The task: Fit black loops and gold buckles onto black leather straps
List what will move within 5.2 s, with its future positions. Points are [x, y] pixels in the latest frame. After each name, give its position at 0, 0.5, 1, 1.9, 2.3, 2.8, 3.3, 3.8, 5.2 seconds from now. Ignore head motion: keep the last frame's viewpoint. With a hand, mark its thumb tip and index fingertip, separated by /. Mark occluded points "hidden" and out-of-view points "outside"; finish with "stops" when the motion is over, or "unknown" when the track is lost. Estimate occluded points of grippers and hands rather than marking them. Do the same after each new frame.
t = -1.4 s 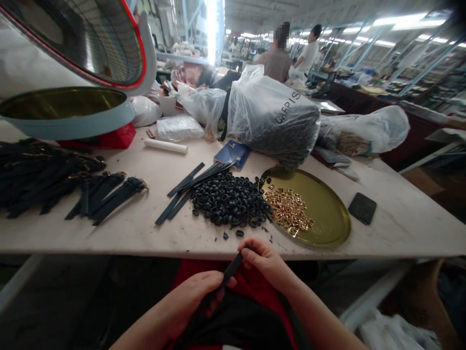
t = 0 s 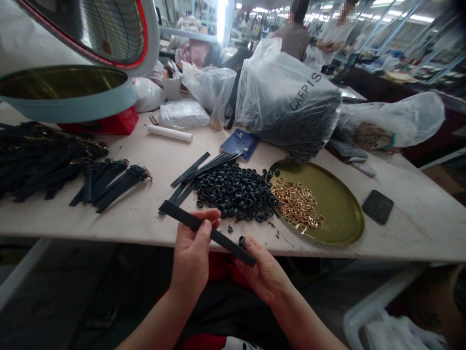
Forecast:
black leather strap: [209, 231] [177, 261] [183, 285] [245, 234] [249, 238] [250, 235] [242, 246] [238, 253] [239, 274]
small black loop: [242, 241] [252, 241] [249, 245] [239, 239] hidden hidden hidden hidden hidden
gold buckle: hidden hidden hidden hidden [290, 206] [264, 238] [251, 253] [243, 247] [242, 272]
left hand: [210, 222]/[205, 217] [218, 246]/[207, 243] [234, 251]/[228, 252] [247, 241]/[243, 231] [252, 244]/[250, 254] [261, 242]/[258, 240] [246, 251]/[246, 253] [245, 254]/[248, 260] [249, 282]/[236, 290]
right hand: [244, 240]/[244, 241] [258, 244]/[259, 244] [254, 251]/[254, 240] [257, 241]/[255, 224] [292, 206]/[290, 208] [268, 241]/[266, 232] [256, 246]/[255, 249] [246, 249]/[248, 246] [246, 275]/[252, 272]

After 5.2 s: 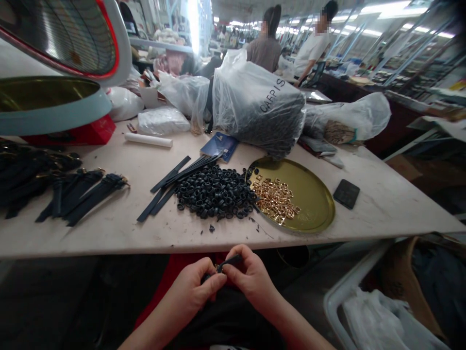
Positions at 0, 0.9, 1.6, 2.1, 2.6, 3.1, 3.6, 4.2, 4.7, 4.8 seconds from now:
black leather strap: [216, 269] [213, 245] [213, 264] [212, 262] [215, 259] [221, 277] [223, 294] [221, 286] [210, 273] [206, 265]
gold buckle: [219, 267] hidden hidden [216, 252] [230, 243] [237, 264] [240, 291] [235, 284] [218, 270] [213, 260]
small black loop: hidden [238, 216] [224, 258] [223, 255] [222, 250] hidden hidden hidden hidden hidden
left hand: [226, 275]/[214, 285] [216, 239]/[218, 241] [223, 261]/[224, 273] [219, 257]/[219, 248] [219, 256]/[222, 256] [220, 282]/[230, 256] [225, 301]/[222, 320] [215, 295]/[214, 316] [203, 277]/[204, 293] [195, 264]/[197, 280]
right hand: [223, 270]/[230, 266] [241, 219]/[240, 221] [226, 254]/[226, 250] [235, 240]/[225, 253] [224, 247]/[226, 252] [226, 268]/[226, 271] [228, 292]/[222, 288] [223, 289]/[211, 274] [206, 276]/[197, 259] [202, 263]/[194, 243]

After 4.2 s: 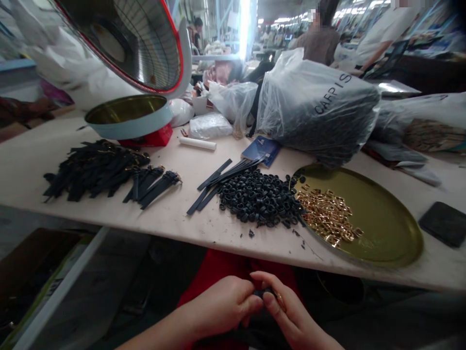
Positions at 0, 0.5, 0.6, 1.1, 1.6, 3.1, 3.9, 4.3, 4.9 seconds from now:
black leather strap: [258, 293] [247, 276] [243, 267] [158, 191] stops
black leather strap: [215, 174] [215, 174] [215, 174] [215, 174] [210, 187] [260, 249] [275, 262] [268, 250] [265, 237]
gold buckle: [278, 297] [262, 280] [256, 267] [209, 212] [180, 177] stops
small black loop: hidden hidden hidden hidden hidden [293, 231] [278, 263] hidden hidden
gold buckle: hidden hidden hidden hidden hidden hidden hidden [310, 210] [280, 249]
left hand: [259, 301]/[256, 321] [246, 279]/[247, 295] [239, 264]/[239, 279] [194, 171]/[193, 170] [214, 186]/[211, 190] [265, 246]/[269, 255] [277, 264]/[277, 261] [273, 250]/[269, 263] [278, 241]/[275, 247]
right hand: [265, 298]/[252, 277] [248, 278]/[238, 259] [244, 265]/[236, 243] [257, 233]/[252, 228] [266, 225]/[262, 217] [297, 236]/[289, 232] [275, 272]/[275, 240] [315, 213]/[312, 215] [282, 238]/[278, 249]

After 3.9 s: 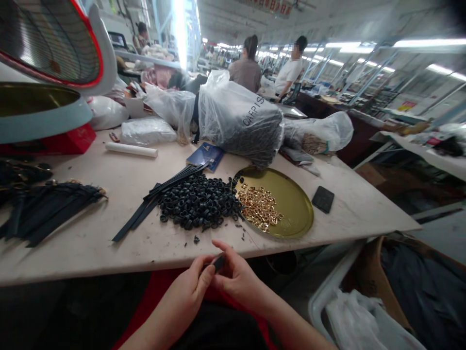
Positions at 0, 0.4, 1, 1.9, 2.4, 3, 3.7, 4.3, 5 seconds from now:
black leather strap: [216, 264] [211, 253] [205, 240] [195, 264] [199, 271] [202, 265] [200, 286] [196, 278] [201, 241]
gold buckle: hidden [246, 208] [216, 250] [202, 282] [204, 263] [200, 264] [203, 283] [200, 276] hidden
left hand: [213, 266]/[217, 263] [212, 253]/[211, 267] [215, 242]/[214, 249] [199, 273]/[201, 280] [207, 273]/[213, 265] [207, 266]/[203, 278] [209, 285]/[203, 299] [207, 282]/[195, 290] [206, 242]/[206, 252]
right hand: [212, 275]/[214, 243] [249, 210]/[248, 212] [217, 239]/[216, 251] [202, 283]/[202, 273] [205, 262]/[204, 261] [211, 254]/[212, 263] [210, 277]/[210, 284] [204, 277]/[209, 280] [217, 230]/[219, 237]

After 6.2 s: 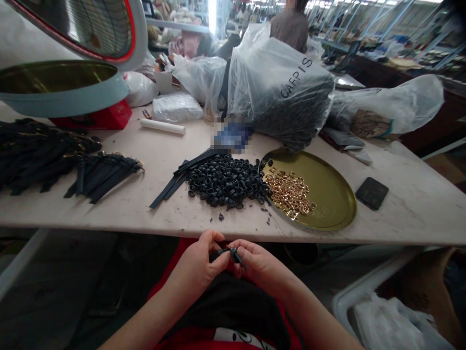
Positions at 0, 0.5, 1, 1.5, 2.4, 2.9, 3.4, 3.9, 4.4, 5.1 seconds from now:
black leather strap: [221, 254] [227, 247] [231, 261] [231, 271] [227, 269] [170, 200] [114, 192] stops
black leather strap: [169, 187] [169, 187] [169, 187] [169, 187] [169, 187] [169, 187] [168, 176] [207, 230] [222, 241] [222, 236]
gold buckle: [230, 249] [248, 237] [252, 255] hidden hidden hidden [139, 167] stops
small black loop: [234, 254] [239, 236] hidden hidden hidden hidden hidden hidden hidden hidden
small black loop: hidden hidden hidden hidden hidden hidden hidden [237, 208] [236, 233] [242, 226]
left hand: [230, 252]/[225, 244] [232, 247]/[232, 245] [232, 266]/[238, 261] [235, 283]/[226, 297] [228, 273]/[225, 289] [163, 200]/[165, 206] [165, 181]/[162, 184] [208, 245]/[208, 233] [222, 252]/[226, 258] [222, 243]/[229, 251]
right hand: [234, 249]/[229, 251] [237, 236]/[240, 230] [241, 252]/[240, 253] [242, 267]/[238, 268] [232, 271]/[229, 270] [212, 220]/[211, 204] [231, 214]/[226, 211] [241, 212]/[237, 213] [239, 231]/[235, 228] [244, 223]/[241, 224]

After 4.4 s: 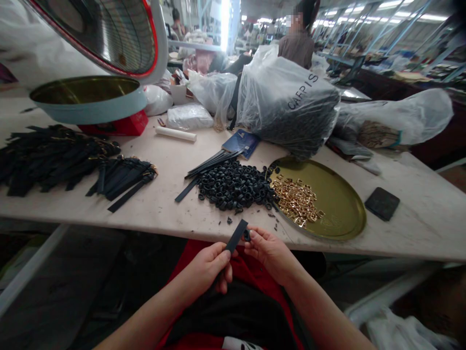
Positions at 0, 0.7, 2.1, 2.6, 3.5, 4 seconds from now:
black leather strap: [233, 241] [232, 237] [246, 237] [254, 221] [242, 261] [241, 252]
gold buckle: hidden hidden hidden [281, 198] [244, 256] [239, 251]
left hand: [233, 252]/[236, 259] [232, 244]/[238, 253] [241, 242]/[240, 241] [253, 226]/[248, 237] [250, 266]/[247, 268] [248, 253]/[238, 264]
right hand: [249, 233]/[245, 230] [253, 226]/[249, 227] [256, 235]/[256, 220] [281, 201]/[283, 204] [248, 259]/[249, 255] [248, 249]/[247, 256]

